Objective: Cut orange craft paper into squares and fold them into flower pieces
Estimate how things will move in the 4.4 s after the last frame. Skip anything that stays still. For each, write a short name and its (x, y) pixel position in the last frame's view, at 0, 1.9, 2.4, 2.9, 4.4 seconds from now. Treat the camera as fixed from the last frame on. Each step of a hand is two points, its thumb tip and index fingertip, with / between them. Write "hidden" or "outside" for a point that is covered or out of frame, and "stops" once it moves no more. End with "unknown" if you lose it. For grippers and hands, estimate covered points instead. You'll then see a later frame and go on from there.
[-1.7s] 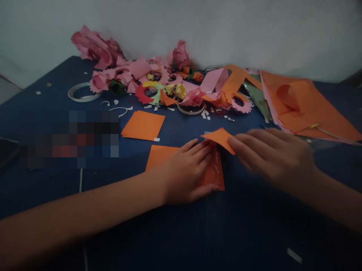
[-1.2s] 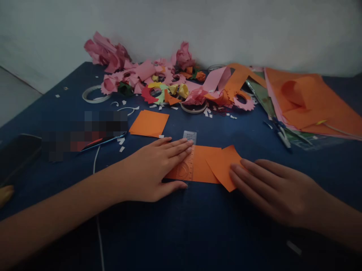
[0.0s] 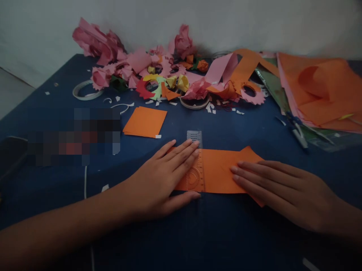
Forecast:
clear plastic stencil ruler: (195, 169) (153, 181) stops
stack of orange paper squares: (145, 122) (145, 122) (145, 122) (152, 114) (224, 177)
orange paper square: (250, 167) (192, 165) (193, 159) (204, 145) hidden
orange paper strip: (215, 172) (179, 181) (178, 174) (203, 150) hidden
left hand: (198, 196)/(202, 152) (160, 162)/(143, 179) (143, 139)/(147, 131) (149, 126)/(148, 114) (213, 181)/(230, 162)
right hand: (265, 190)/(236, 180) (195, 195)/(198, 177) (199, 180)/(200, 184) (201, 159)/(200, 144) (213, 180)/(231, 186)

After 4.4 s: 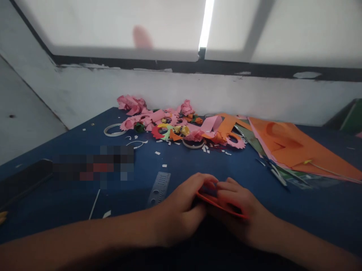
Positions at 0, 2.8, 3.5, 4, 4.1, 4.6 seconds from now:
stack of orange paper squares: (219, 202) (203, 200) (208, 171) (210, 168) stops
folded orange paper square: hidden hidden (194, 187) (186, 172) (194, 176) (214, 205)
left hand: (210, 204)/(223, 188) (209, 193)/(223, 188) (204, 166)/(213, 172) (189, 163)/(194, 161) (193, 166)/(200, 164) (227, 208)/(231, 222)
right hand: (211, 209)/(228, 217) (211, 241)/(200, 209) (215, 193)/(214, 177) (216, 186)/(214, 175) (212, 197)/(214, 179) (219, 192)/(217, 201)

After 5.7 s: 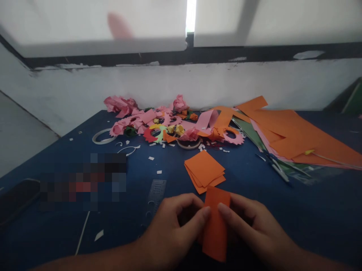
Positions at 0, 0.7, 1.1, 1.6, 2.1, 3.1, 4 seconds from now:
folded orange paper square: (215, 223) (202, 230) stops
left hand: (216, 211)/(210, 226) (198, 221)/(181, 243) (198, 218)/(181, 241) (198, 216)/(181, 239) (199, 217)/(181, 239) (200, 219)/(179, 240) (206, 218)/(182, 239)
right hand: (218, 206)/(210, 213) outside/(202, 231) (212, 270)/(201, 229) (211, 266)/(199, 226) (212, 265)/(199, 225) (223, 264)/(217, 249) (226, 232)/(217, 227)

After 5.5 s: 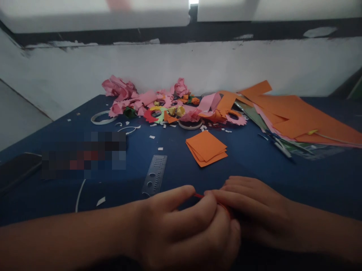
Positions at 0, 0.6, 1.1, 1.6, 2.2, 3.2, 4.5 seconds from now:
folded orange paper square: (212, 203) (201, 235) (204, 224) (195, 205) (200, 210) (201, 212) (198, 207)
left hand: (222, 238)/(237, 232) (211, 202)/(213, 202) (212, 211)/(201, 198) (219, 243)/(199, 222) (216, 243)/(204, 213) (207, 236)/(207, 215) (201, 239)/(206, 237)
right hand: (234, 221)/(210, 198) (228, 219)/(206, 211) (235, 235)/(213, 230) (227, 237)/(214, 217) (224, 200)/(206, 186) (226, 199)/(206, 189) (232, 230)/(207, 217)

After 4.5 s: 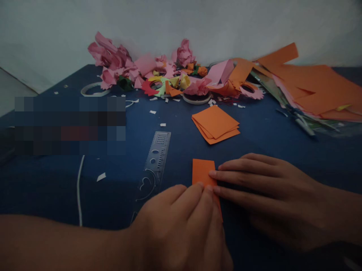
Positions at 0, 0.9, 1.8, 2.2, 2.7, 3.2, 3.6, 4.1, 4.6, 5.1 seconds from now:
folded orange paper square: (206, 184) (206, 191) (206, 191) (206, 190) (206, 191) (206, 192) (207, 194) (211, 192) (215, 199) (215, 216)
left hand: (212, 216)/(215, 212) (204, 218)/(212, 167) (198, 156)/(202, 144) (197, 151)/(203, 145) (199, 165)/(210, 144) (201, 158)/(210, 146) (219, 220)/(210, 165) (209, 190)/(217, 182) (210, 187)/(203, 194) (226, 190)/(214, 213)
right hand: (245, 207)/(216, 194) (245, 203)/(217, 192) (245, 202)/(217, 192) (246, 207)/(216, 194) (246, 204)/(218, 193) (245, 205)/(217, 194) (243, 207)/(214, 193) (243, 227)/(217, 191) (238, 228)/(209, 192) (256, 240)/(220, 205)

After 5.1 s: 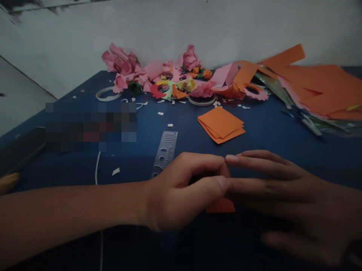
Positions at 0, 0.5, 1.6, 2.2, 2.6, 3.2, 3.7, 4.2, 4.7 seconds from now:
folded orange paper square: (221, 203) (217, 176) (205, 161) stops
left hand: (231, 180)/(220, 201) (233, 164)/(248, 167) (237, 165)/(261, 178) (241, 169)/(253, 169) (236, 164)/(257, 170) (251, 174)/(259, 187) (240, 168)/(258, 179) (253, 172)/(263, 179) (246, 174)/(261, 188)
right hand: (259, 231)/(225, 197) (249, 206)/(218, 182) (226, 216)/(203, 193) (226, 218)/(202, 192) (229, 215)/(206, 194) (230, 235)/(200, 197) (228, 219)/(202, 192) (229, 225)/(202, 194) (232, 233)/(200, 197)

